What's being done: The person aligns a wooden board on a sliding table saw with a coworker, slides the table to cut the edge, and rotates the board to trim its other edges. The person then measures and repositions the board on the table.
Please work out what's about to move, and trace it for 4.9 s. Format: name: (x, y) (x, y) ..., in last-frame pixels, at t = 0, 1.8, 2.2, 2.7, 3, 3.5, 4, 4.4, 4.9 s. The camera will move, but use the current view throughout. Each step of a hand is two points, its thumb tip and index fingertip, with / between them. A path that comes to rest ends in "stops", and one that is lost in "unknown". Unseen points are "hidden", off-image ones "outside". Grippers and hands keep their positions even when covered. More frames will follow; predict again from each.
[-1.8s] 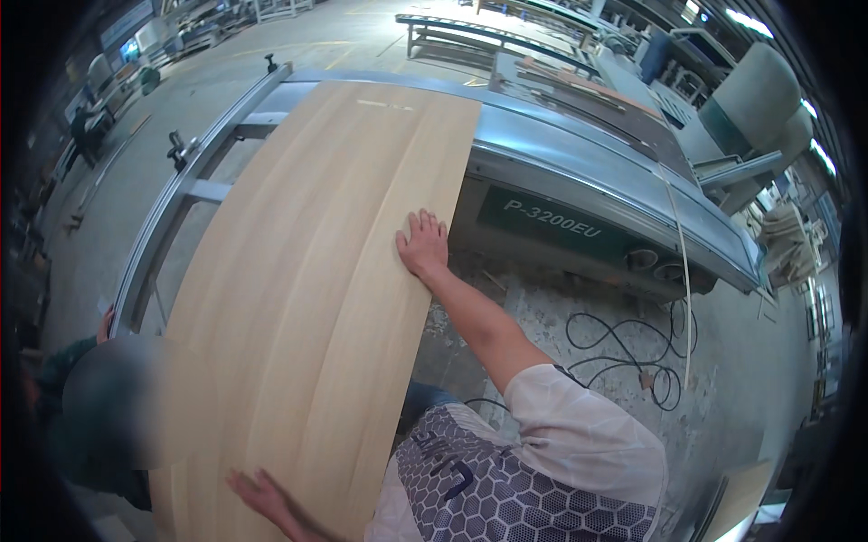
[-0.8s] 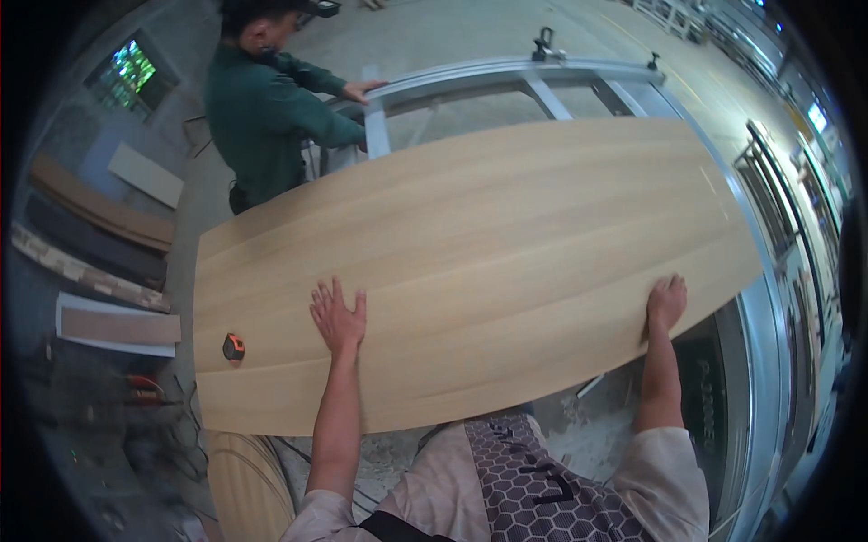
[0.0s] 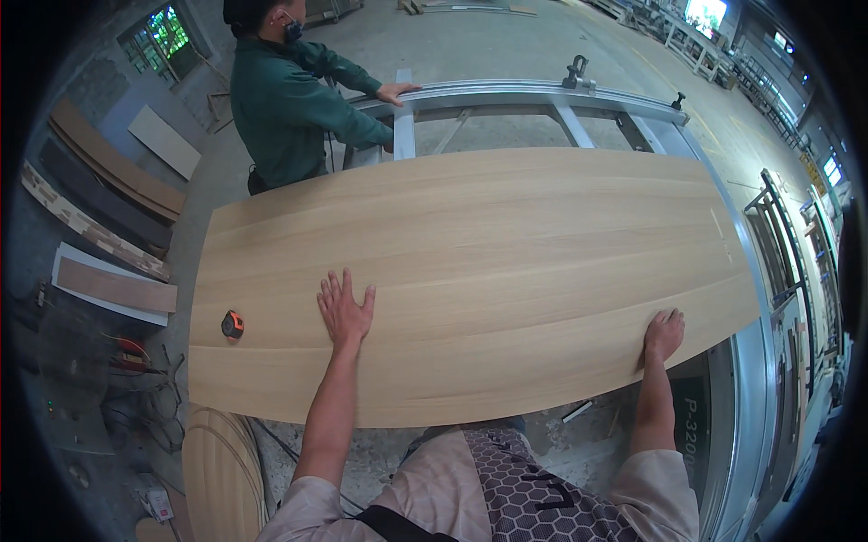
large wooden board: (475, 291) (471, 283) (474, 285) (491, 284) (493, 287) (492, 287) (489, 285) (491, 282) (481, 286)

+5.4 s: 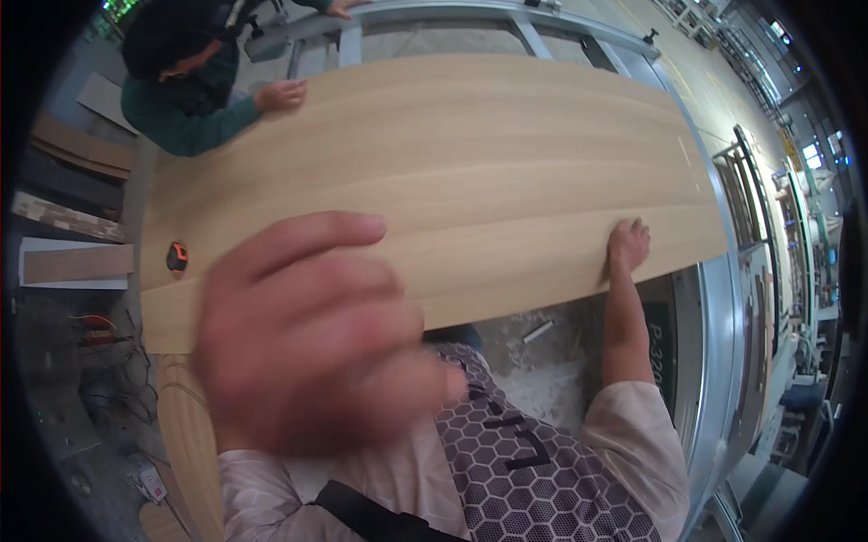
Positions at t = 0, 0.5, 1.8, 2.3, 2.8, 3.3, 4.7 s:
left hand: (462, 392)/(428, 345) (474, 426)/(452, 386) unknown

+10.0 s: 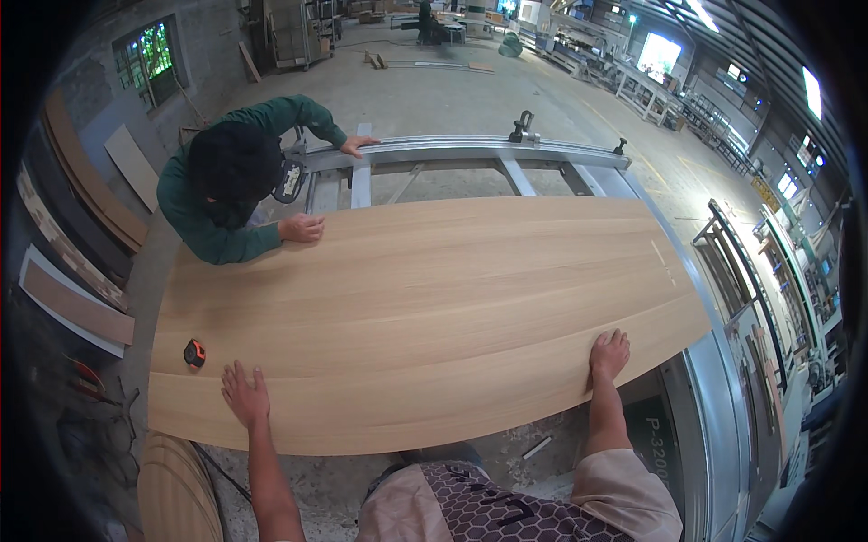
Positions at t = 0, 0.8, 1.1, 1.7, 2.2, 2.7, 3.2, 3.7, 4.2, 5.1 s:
large wooden board: (437, 325) (436, 325) (436, 325) (438, 324) (379, 349) (367, 329) (360, 316) (366, 333) (394, 339) (405, 329)

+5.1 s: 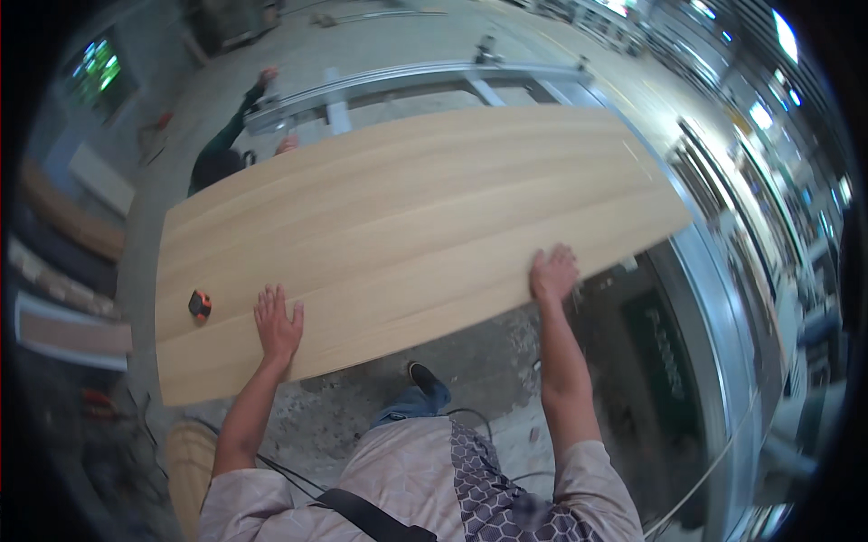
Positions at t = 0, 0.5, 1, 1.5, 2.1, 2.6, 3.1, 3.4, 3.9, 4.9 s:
large wooden board: (400, 230) (447, 226) (447, 217) (423, 228) (422, 220) (400, 225) (397, 230) (398, 232) (389, 234) (323, 245)
left hand: (296, 307)/(274, 288) (307, 315)/(295, 289) (313, 321)/(308, 295) (334, 337)/(335, 306) (333, 331)/(333, 301) (338, 339)/(337, 309) stops
right hand: (537, 252)/(561, 244) (455, 296)/(482, 282) (416, 302)/(443, 322) (371, 331)/(360, 330) (364, 325)/(361, 324) (371, 335)/(368, 334) (374, 337)/(373, 338) (373, 337)/(373, 338) (373, 337)/(374, 338) (384, 340)/(386, 333)

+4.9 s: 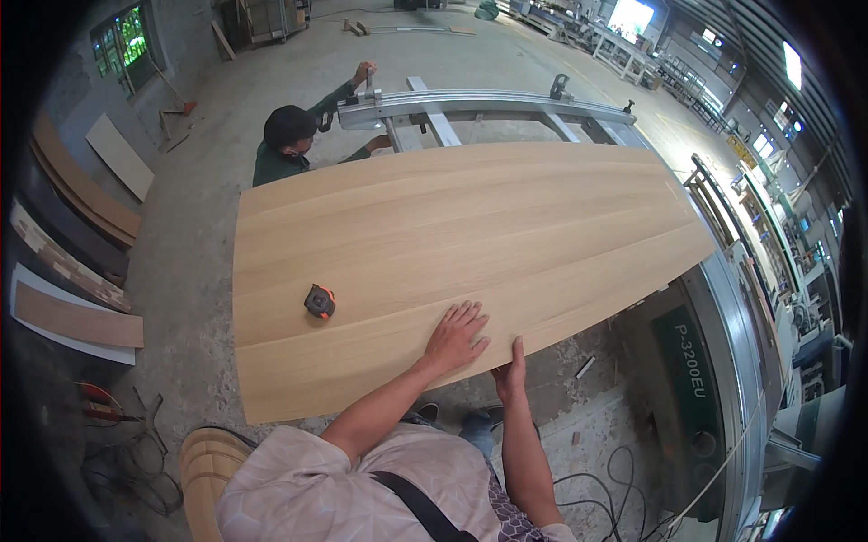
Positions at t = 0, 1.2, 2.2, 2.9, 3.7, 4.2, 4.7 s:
large wooden board: (454, 248) (451, 250) (569, 244) (516, 235) (491, 234) stops
right hand: (520, 340)/(506, 335) (519, 340)/(505, 336) (504, 330)/(483, 334) (511, 338)/(497, 339) stops

